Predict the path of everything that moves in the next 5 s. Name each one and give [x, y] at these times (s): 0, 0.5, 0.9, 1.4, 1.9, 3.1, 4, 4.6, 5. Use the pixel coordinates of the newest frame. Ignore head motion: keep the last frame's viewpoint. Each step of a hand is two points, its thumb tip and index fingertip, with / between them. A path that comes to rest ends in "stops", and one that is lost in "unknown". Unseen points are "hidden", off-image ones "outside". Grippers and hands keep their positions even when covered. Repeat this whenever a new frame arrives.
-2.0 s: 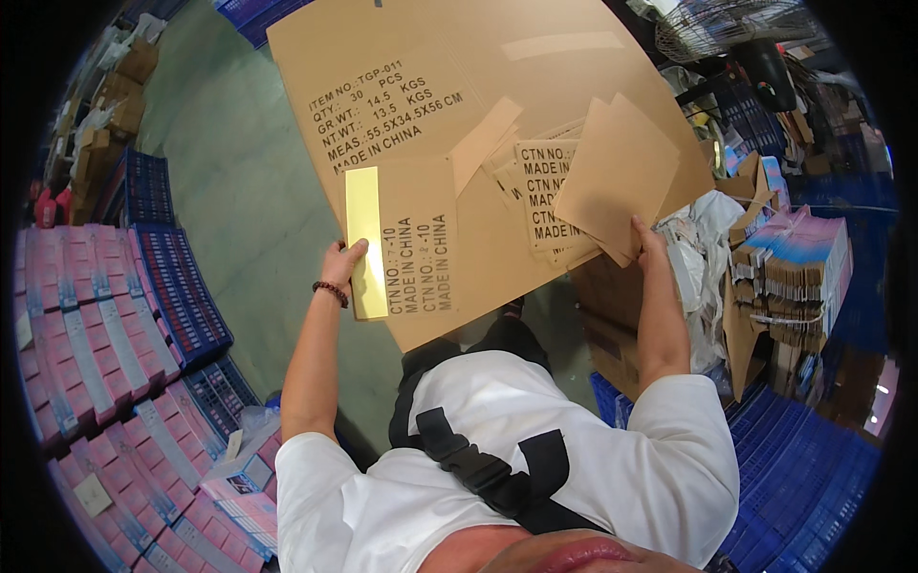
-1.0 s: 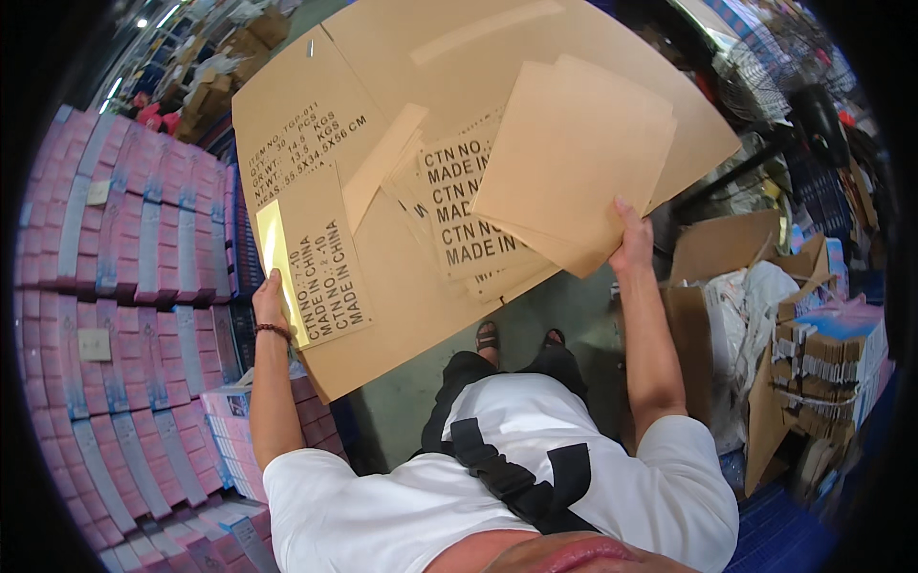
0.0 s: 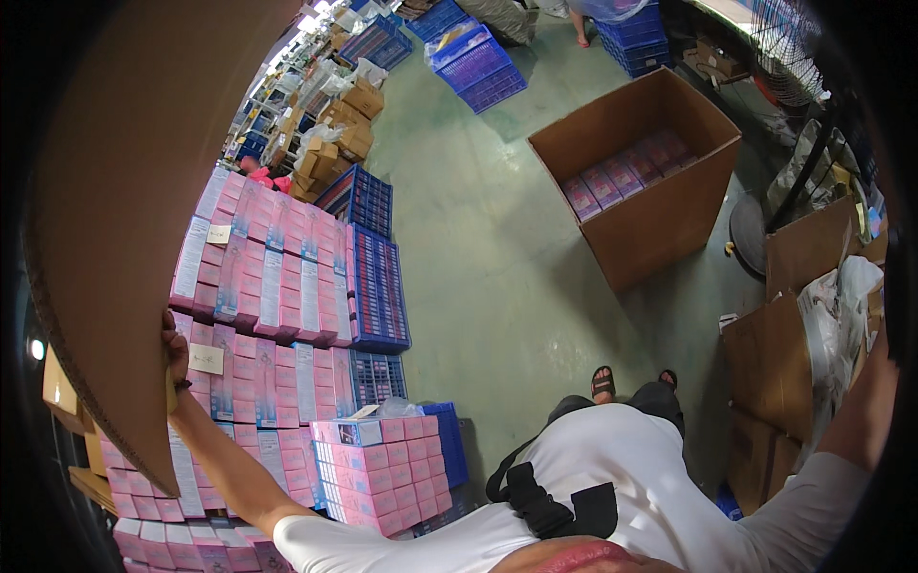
large flattened printed carton: [122, 172] [132, 144] [131, 129] [131, 113] [139, 96] [569, 183] [642, 183] [566, 154] [566, 154]
label sheet with exposed yellow backing: hidden hidden hidden hidden hidden [444, 287] [559, 274] [536, 233] [561, 248]
brown CTN NO. 7-10 label: hidden hidden hidden hidden hidden [444, 287] [559, 274] [533, 227] [560, 242]
stack of plain brown sheets: hidden hidden hidden hidden hidden [708, 200] [758, 232] [733, 224] [733, 224]
pile of printed label sheets: hidden hidden hidden hidden hidden [606, 239] [697, 251] stops
narrow brown paper strips: hidden hidden hidden hidden hidden [526, 191] [613, 184] stops
left hand: [141, 329]/[154, 302] [131, 333]/[143, 304] [130, 333]/[143, 305] [129, 327]/[141, 299] [131, 319]/[145, 294] [397, 301]/[404, 298] [525, 263]/[524, 264] [507, 198]/[510, 193] [514, 208]/[521, 198]

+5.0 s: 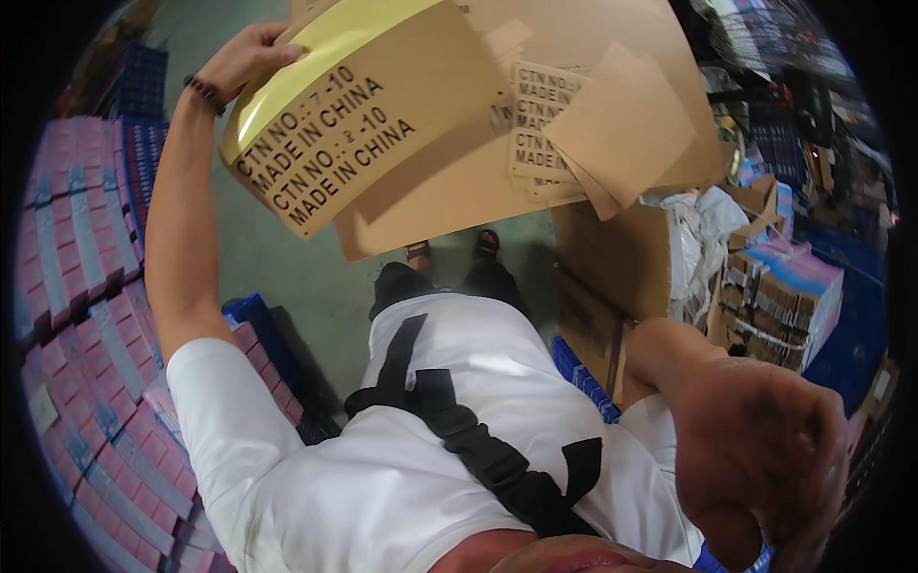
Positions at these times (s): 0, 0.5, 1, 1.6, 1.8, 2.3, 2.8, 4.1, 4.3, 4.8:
label sheet with exposed yellow backing: [366, 112] [369, 111] [380, 144] [376, 138] [382, 133] [389, 119] [391, 111] [404, 117] [396, 103] [357, 78]
brown CTN NO. 7-10 label: [366, 103] [366, 101] [374, 131] [370, 119] [375, 120] [385, 116] [387, 109] [384, 60] [375, 10] outside
stack of plain brown sheets: [621, 126] [621, 126] [614, 99] [607, 104] [620, 101] stops
left hand: [301, 56]/[315, 41] [308, 61]/[326, 54] [338, 87]/[347, 87] [347, 83]/[352, 86] [351, 76]/[356, 77] [420, 42]/[405, 50] [420, 35]/[412, 42] [365, 44]/[365, 50] [335, 56]/[334, 63] [306, 53]/[305, 53]

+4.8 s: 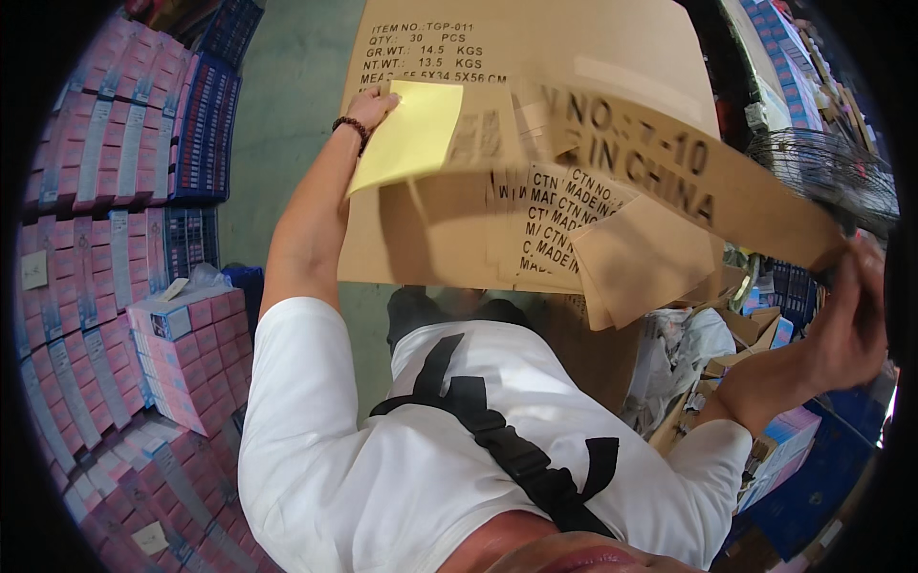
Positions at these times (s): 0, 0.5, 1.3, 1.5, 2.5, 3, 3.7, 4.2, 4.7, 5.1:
label sheet with exposed yellow backing: [438, 136] [481, 229] [443, 227] stops
brown CTN NO. 7-10 label: [688, 172] [669, 99] [553, 56] [517, 51] [424, 102] stops
left hand: [402, 99]/[400, 96] [527, 166]/[529, 162] [469, 66]/[457, 76] [461, 71]/[461, 76] [355, 105]/[350, 112] [358, 105]/[354, 112] [363, 104]/[359, 115] [363, 104]/[359, 114] [361, 103]/[357, 113] [361, 105]/[346, 111]
right hand: [843, 249]/[857, 234] [761, 87]/[760, 67] [631, 32]/[627, 18] [587, 22]/[583, 11] [507, 95]/[514, 96] [504, 93]/[511, 93] [508, 95]/[515, 96] [506, 94]/[513, 96] [505, 95]/[510, 96] [511, 98]/[522, 92]

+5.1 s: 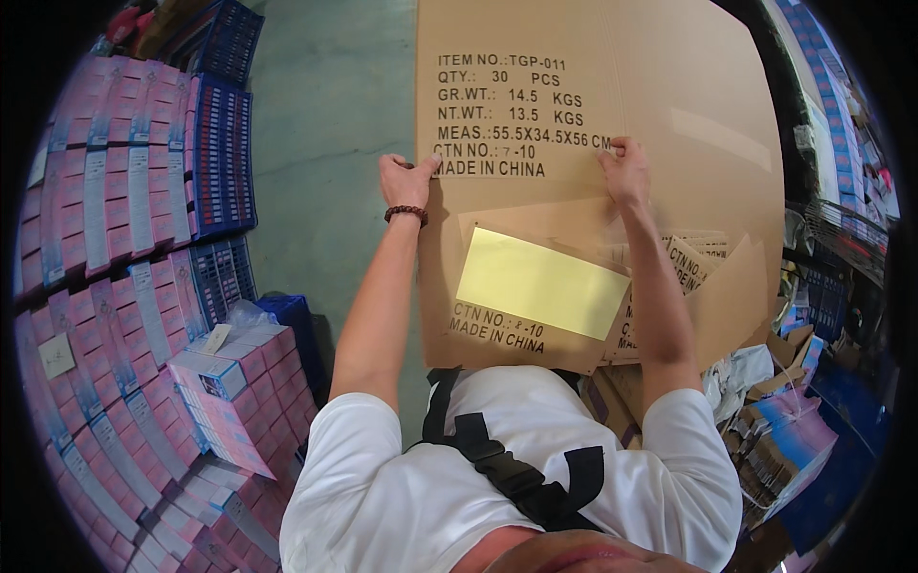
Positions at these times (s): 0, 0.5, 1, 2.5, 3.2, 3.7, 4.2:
label sheet with exposed yellow backing: [538, 298] [538, 298] [538, 298] [538, 298] [533, 287] [527, 283] [518, 283]
stack of plain brown sheets: [727, 297] [727, 297] [727, 297] [727, 297] [727, 297] [715, 312] [707, 304]
left hand: [432, 157]/[411, 162] [405, 186]/[430, 189] [395, 181]/[425, 176] [387, 185]/[421, 187] [543, 277]/[563, 228] [552, 271]/[565, 205] [569, 262]/[572, 210]
right hand: [603, 152]/[613, 144] [488, 178]/[518, 139] [395, 208]/[400, 167] [403, 229]/[408, 203] [628, 356]/[636, 346] [697, 362]/[710, 363] [700, 343]/[698, 338]

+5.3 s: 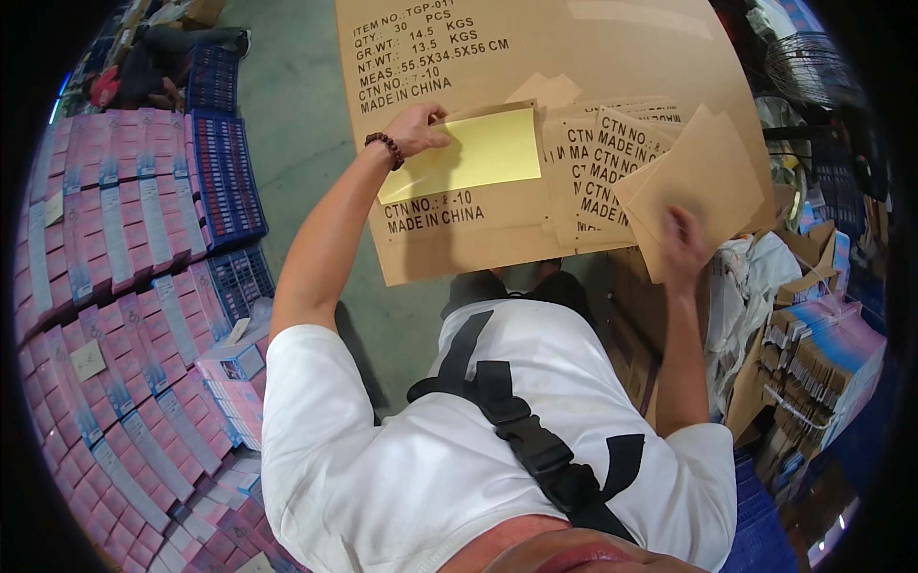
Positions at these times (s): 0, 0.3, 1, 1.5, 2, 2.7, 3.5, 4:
label sheet with exposed yellow backing: [462, 172] [457, 196] [500, 189] [678, 158] [629, 171] [635, 156] [611, 145] [611, 145]
stack of plain brown sheets: [691, 189] [692, 191] [690, 194] [701, 222] [730, 220] [689, 220] [664, 201] [662, 201]
narrow brown paper strips: [538, 95] [538, 95] [538, 95] [538, 95] [538, 95] [538, 95] [505, 130] [497, 134]
left hand: [449, 142]/[443, 120] [455, 180]/[445, 166] [457, 163]/[450, 156] [657, 122]/[654, 126] [616, 118]/[608, 114] [628, 126]/[619, 105] [485, 169]/[460, 139] [484, 165]/[463, 145]
right hand: [667, 222]/[674, 208] [528, 190]/[541, 153] [701, 235]/[711, 242] [708, 260]/[704, 255] [741, 258]/[740, 251] [692, 275]/[689, 264] [663, 249]/[658, 241] [661, 246]/[657, 238]

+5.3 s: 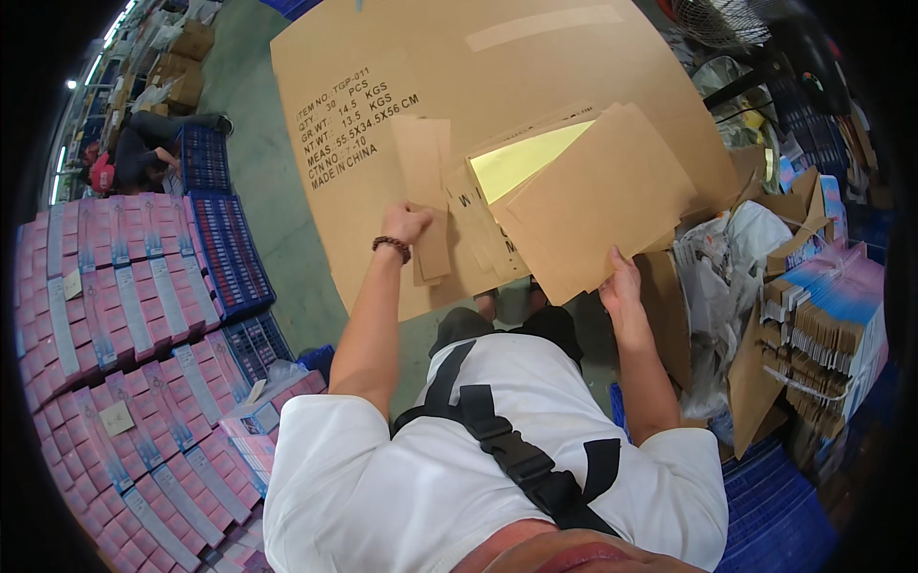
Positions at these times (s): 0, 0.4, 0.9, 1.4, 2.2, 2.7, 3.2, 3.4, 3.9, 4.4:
label sheet with exposed yellow backing: [524, 165] [524, 165] [524, 165] [558, 138] [565, 156] [577, 156] [537, 210] [559, 211] [494, 152] [492, 179]
stack of plain brown sheets: [595, 201] [603, 210] [599, 206] [598, 198] [602, 215] [607, 214] [607, 251] [622, 261] [582, 196] [555, 239]
pile of printed label sheets: [478, 215] [478, 215] [478, 215] [508, 250] [507, 284] [522, 284] [505, 285] [514, 278] [449, 234] [422, 238]
narrow brown paper strips: [426, 193] [492, 100] [587, 175] [569, 185] [572, 213] [578, 212] [568, 252] [582, 256] [526, 199] [511, 234]
left hand: [430, 212]/[419, 211] [474, 119]/[470, 116] [540, 186]/[544, 167] [546, 156]/[520, 135] [549, 189]/[528, 159] [550, 192]/[544, 163] [420, 202]/[411, 177] [365, 197]/[363, 184] [334, 75]/[335, 68] [370, 19]/[370, 8]
right hand: [613, 246]/[610, 239] [621, 251]/[623, 242] [612, 250]/[609, 242] [606, 238]/[594, 229] [604, 256]/[596, 250] [610, 254]/[596, 246] [613, 284]/[613, 274] [621, 302]/[621, 292] [584, 239]/[586, 225] [530, 287]/[539, 277]

